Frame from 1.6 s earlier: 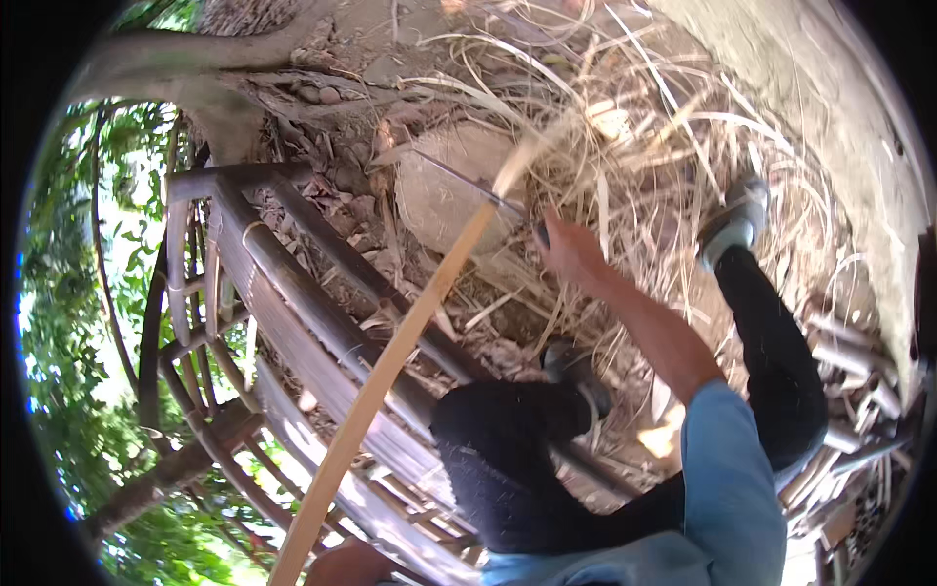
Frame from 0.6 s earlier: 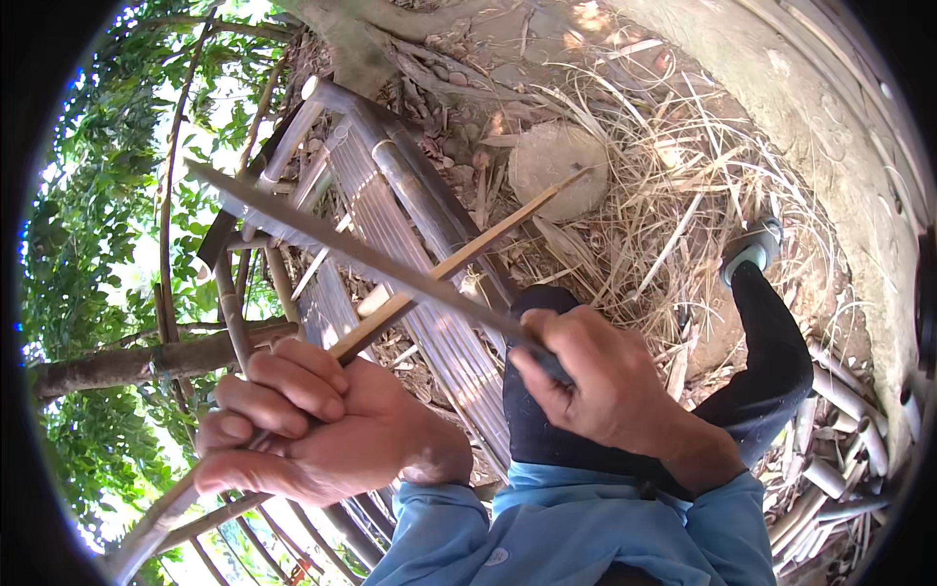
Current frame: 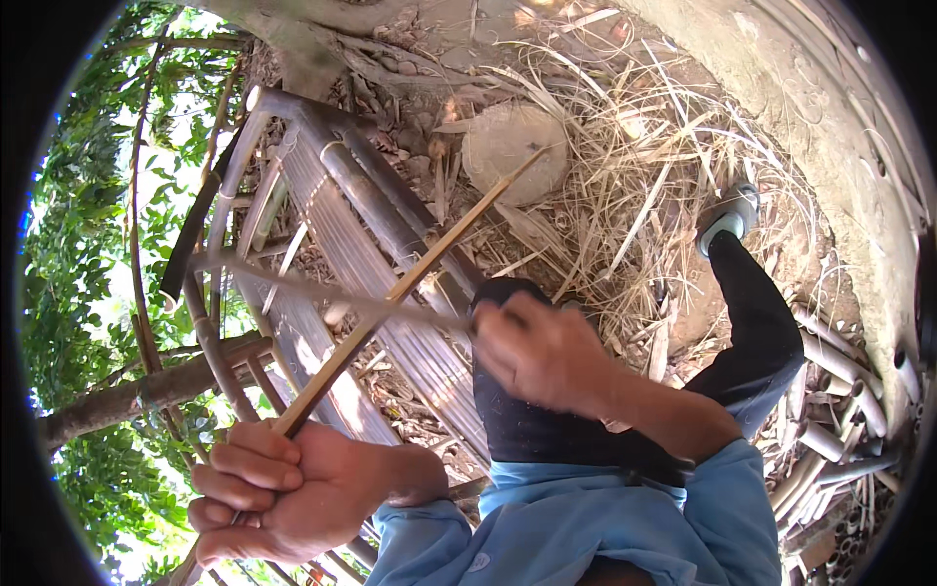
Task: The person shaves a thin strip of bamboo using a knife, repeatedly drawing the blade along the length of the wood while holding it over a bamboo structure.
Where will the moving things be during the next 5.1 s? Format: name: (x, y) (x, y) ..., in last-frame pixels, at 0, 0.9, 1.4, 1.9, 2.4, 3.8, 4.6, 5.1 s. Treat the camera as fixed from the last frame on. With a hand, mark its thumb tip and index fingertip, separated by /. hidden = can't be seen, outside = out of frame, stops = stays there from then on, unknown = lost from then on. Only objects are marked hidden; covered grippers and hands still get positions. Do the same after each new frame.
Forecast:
long thin bamboo strip: (359, 337) (386, 292) (357, 312) (357, 359) (388, 318) (399, 283) (412, 266) (377, 293)
long knife with black handle: (366, 303) (462, 191) (538, 159) (431, 312) (371, 357) (503, 198) (509, 178) (560, 172)
left hand: (198, 556)/(233, 512) (168, 516)/(192, 491) (152, 508)/(189, 500) (231, 578)/(267, 529) (220, 577)/(256, 532) (179, 530)/(191, 519) (181, 502)/(196, 478) (165, 502)/(175, 473)
right hand: (485, 330)/(503, 325) (537, 225)/(539, 216) (566, 201)/(572, 189) (498, 354)/(500, 337) (500, 370)/(501, 357) (533, 230)/(544, 228) (548, 211)/(550, 202) (577, 210)/(586, 200)

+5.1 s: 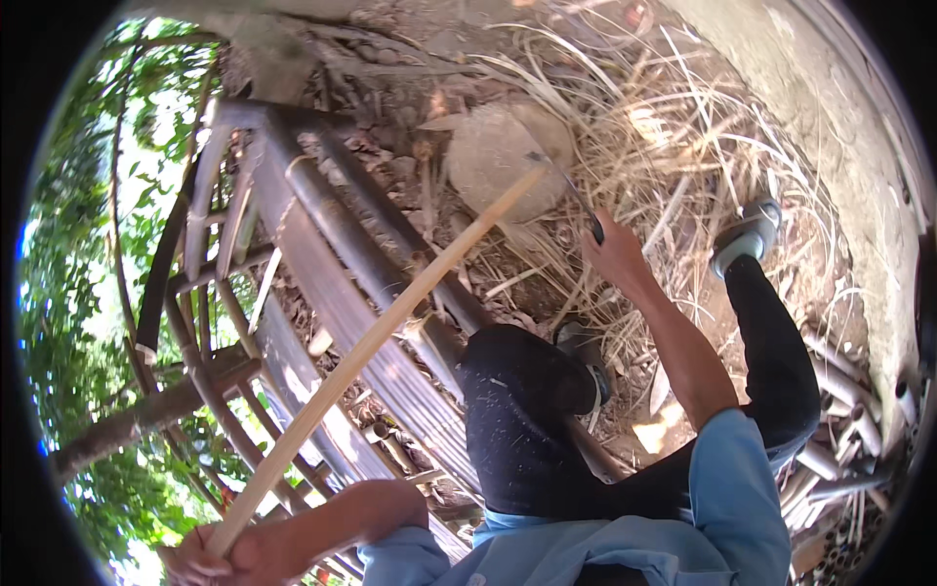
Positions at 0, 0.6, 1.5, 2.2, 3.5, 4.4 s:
long thin bamboo strip: (354, 362) (318, 524) (335, 409) (311, 421) (339, 478) (372, 374)
long knife with black handle: (568, 185) (298, 492) (485, 201) (609, 207) (437, 358) (523, 175)
left hand: outside/(192, 579) outside outside outside/(198, 579) outside outside
right hand: (586, 231)/(596, 219) (447, 515)/(445, 505) (550, 250)/(557, 239) (615, 246)/(623, 232) (504, 397)/(519, 390) (578, 227)/(580, 216)

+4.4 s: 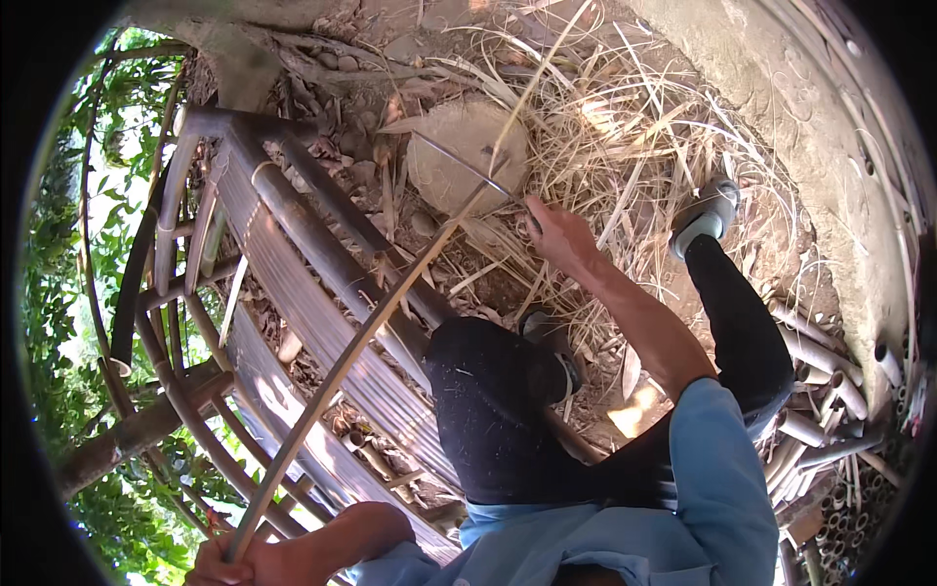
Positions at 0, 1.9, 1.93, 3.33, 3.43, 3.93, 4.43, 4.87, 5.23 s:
long thin bamboo strip: (340, 369) (495, 357) (520, 325) (588, 322) (568, 327) (616, 361) (512, 437) (524, 367) (588, 372)
long knife with black handle: (476, 173) (513, 388) (530, 348) hidden (708, 258) (829, 63) (543, 392) (605, 265) (832, 146)
left hand: outside (483, 483)/(482, 448) (483, 482)/(483, 448) (458, 510)/(465, 491) (473, 496)/(477, 470) (497, 516)/(491, 482) (496, 502)/(499, 470) (468, 517)/(473, 488) (452, 517)/(452, 489)
right hand: (532, 219)/(533, 208) (563, 466)/(651, 397) (566, 459)/(650, 390) (884, 239)/(834, 241) (746, 389)/(750, 309) (852, 209)/(828, 233) (557, 485)/(614, 429) (679, 341)/(705, 324) (760, 212)/(726, 217)

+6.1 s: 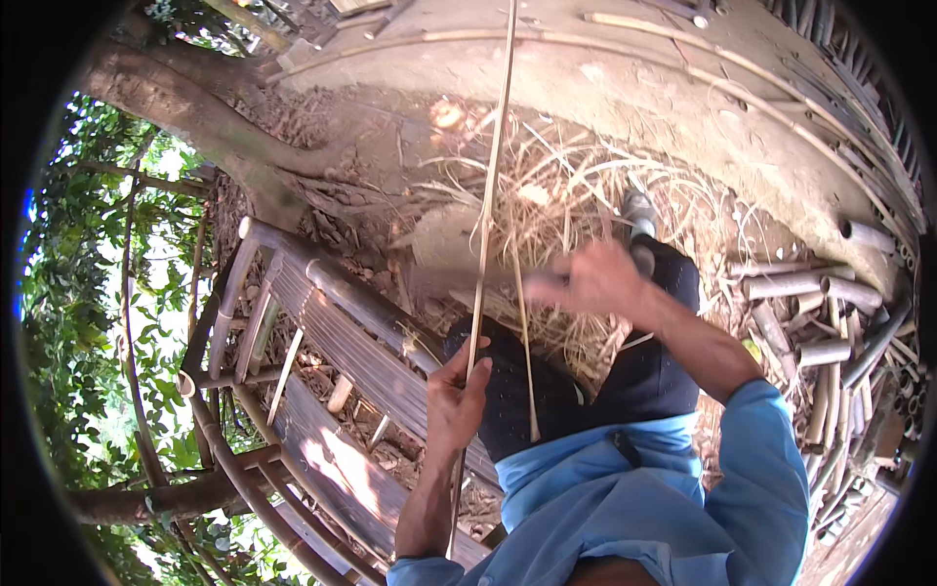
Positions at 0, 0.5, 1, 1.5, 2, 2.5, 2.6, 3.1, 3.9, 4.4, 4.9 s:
long thin bamboo strip: (485, 242) (498, 257) (538, 259) (496, 238) (501, 251) (532, 262) (548, 264) (484, 229) (553, 250) (470, 225) (496, 230)
long knife with black handle: (490, 278) (508, 234) (656, 63) (481, 326) (498, 294) (609, 137) (652, 105) (473, 317) (584, 93) (534, 187) (486, 295)
left hand: (486, 356)/(485, 337) (483, 401)/(484, 384) (469, 482)/(475, 475) (492, 351)/(486, 333) (491, 386)/(482, 371) (472, 464)/(469, 449) (468, 485)/(465, 466) (489, 342)/(491, 319) (493, 465)/(500, 452) (482, 348)/(479, 327) (499, 376)/(494, 348)
right hand: (528, 294)/(567, 285) (542, 266)/(574, 251) (648, 79)/(673, 107) (527, 314)/(553, 301) (543, 276)/(571, 279) (618, 153)/(630, 157) (650, 111)/(659, 124) (519, 306)/(550, 286) (625, 129)/(626, 120) (567, 208)/(580, 219) (538, 284)/(563, 267)

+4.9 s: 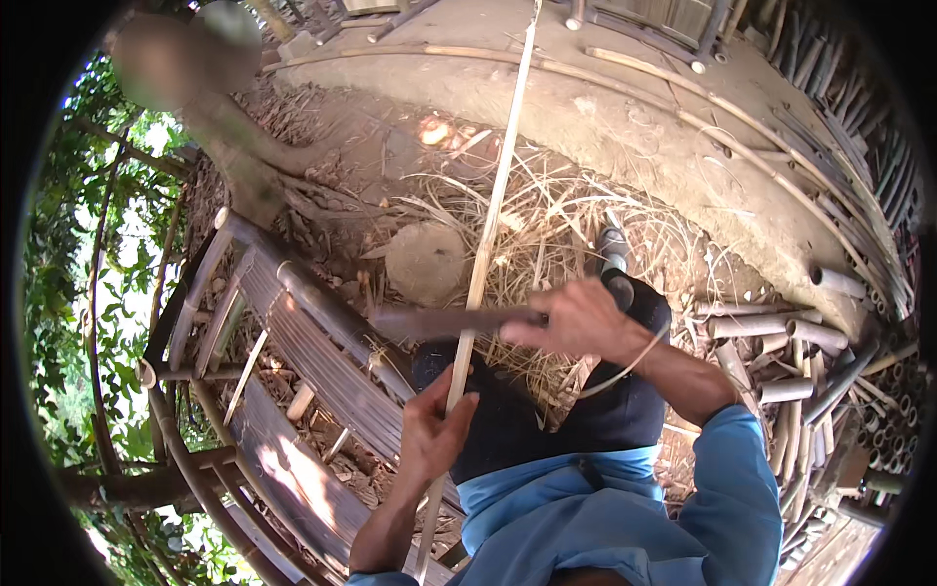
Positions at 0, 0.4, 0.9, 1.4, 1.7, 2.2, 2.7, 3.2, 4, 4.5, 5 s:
long thin bamboo strip: (483, 256) (538, 294) (399, 366) (329, 365) (329, 357) (378, 323) (400, 320) (398, 340) (391, 350) (379, 349) (378, 356)
long knife with black handle: (466, 319) (612, 121) (600, 170) (474, 296) (453, 280) (472, 265) (421, 263) (380, 353) (451, 259) (439, 280) (401, 290)
left hand: (474, 400)/(470, 372) (462, 510)/(458, 490) (264, 514)/(247, 505) (181, 478)/(205, 435) (182, 473)/(217, 439) (251, 414)/(291, 371) (294, 372)/(332, 362) (239, 410)/(281, 407) (221, 423)/(259, 425) (222, 446)/(260, 446) (230, 468)/(258, 467)
right hand: (519, 313)/(543, 298) (627, 163)/(634, 171) (571, 175)/(566, 183) (464, 312)/(467, 308) (495, 307)/(487, 291) (486, 281)/(491, 260) (459, 289)/(468, 281) (462, 305)/(465, 311) (477, 285)/(486, 275) (456, 304)/(465, 296) (459, 302)/(464, 294)

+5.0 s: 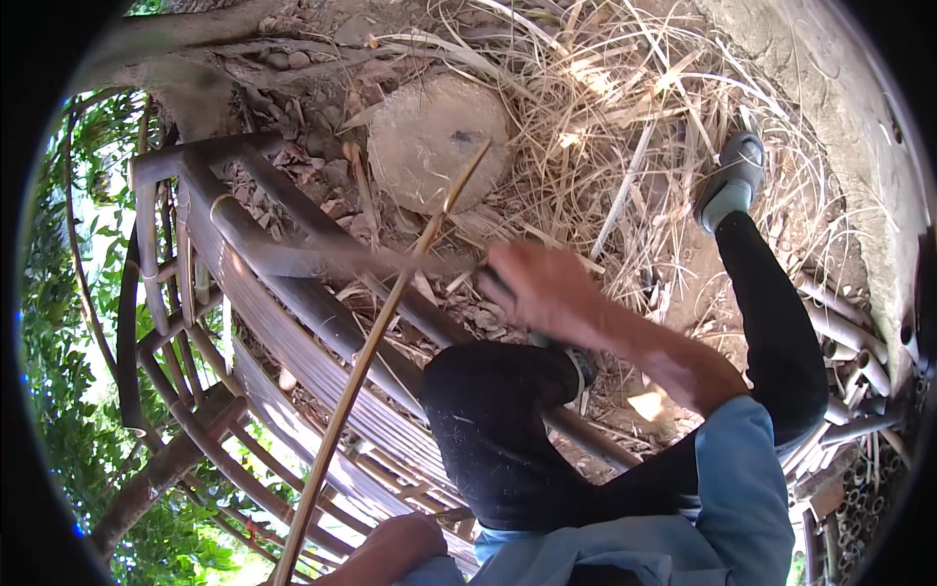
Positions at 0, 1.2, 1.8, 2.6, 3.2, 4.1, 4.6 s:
long thin bamboo strip: (360, 372) (369, 379) (379, 361) (361, 356) (371, 344) (226, 494) hidden
long knife with black handle: (381, 262) (383, 286) (429, 187) (409, 189) (482, 142) (516, 125) (402, 195)
right hand: (487, 278)/(498, 260) (482, 296)/(496, 278) (500, 226)/(510, 212) (489, 247)/(500, 230) (529, 180)/(538, 172) (539, 189)/(554, 181) (476, 286)/(501, 275)

